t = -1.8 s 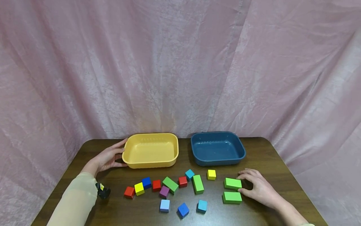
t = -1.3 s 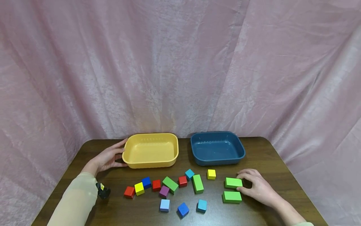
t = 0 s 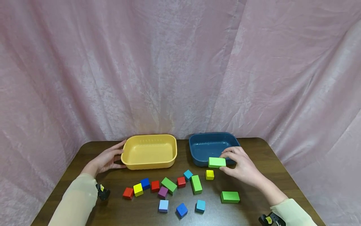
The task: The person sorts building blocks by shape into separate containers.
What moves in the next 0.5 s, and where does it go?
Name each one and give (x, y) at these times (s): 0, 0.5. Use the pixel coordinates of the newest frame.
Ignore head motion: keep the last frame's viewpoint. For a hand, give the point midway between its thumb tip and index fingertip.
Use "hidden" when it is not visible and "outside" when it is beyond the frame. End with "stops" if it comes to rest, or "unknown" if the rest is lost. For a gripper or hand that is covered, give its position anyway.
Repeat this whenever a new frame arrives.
green rectangular block: (217, 163) (201, 153)
right hand: (218, 164) (203, 154)

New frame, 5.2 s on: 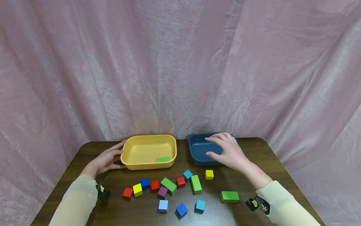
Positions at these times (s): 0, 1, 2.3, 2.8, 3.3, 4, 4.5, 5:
green rectangular block: (230, 196) (230, 196) (230, 196) (230, 196) (230, 196) (229, 194) (227, 182) (220, 169)
right hand: (204, 147) (224, 164) (229, 195) (229, 197) (229, 197) (229, 195) (227, 184) (219, 172)

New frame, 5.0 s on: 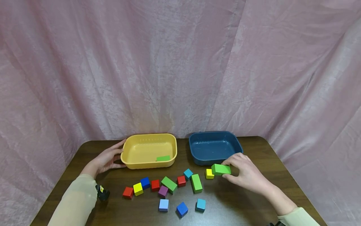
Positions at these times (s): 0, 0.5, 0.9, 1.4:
green rectangular block: (221, 169) (208, 161) (200, 152) (189, 146)
right hand: (220, 172) (208, 162) (199, 154) (189, 147)

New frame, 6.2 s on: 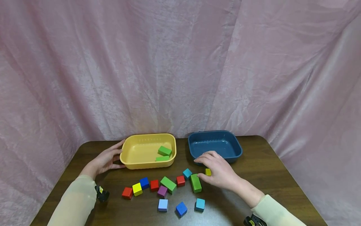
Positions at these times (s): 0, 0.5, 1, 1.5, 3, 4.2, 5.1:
green rectangular block: (196, 183) (196, 183) (196, 183) (196, 183) (198, 182) (192, 165) (179, 151)
right hand: (194, 168) (195, 177) (194, 183) (193, 181) (195, 181) (188, 165) (175, 152)

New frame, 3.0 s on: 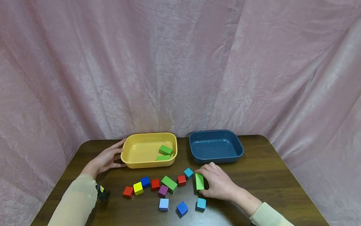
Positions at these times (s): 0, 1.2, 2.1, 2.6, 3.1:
green rectangular block: (199, 182) (193, 166) (179, 152) (175, 146) (172, 144)
right hand: (196, 181) (189, 165) (175, 152) (172, 147) (168, 144)

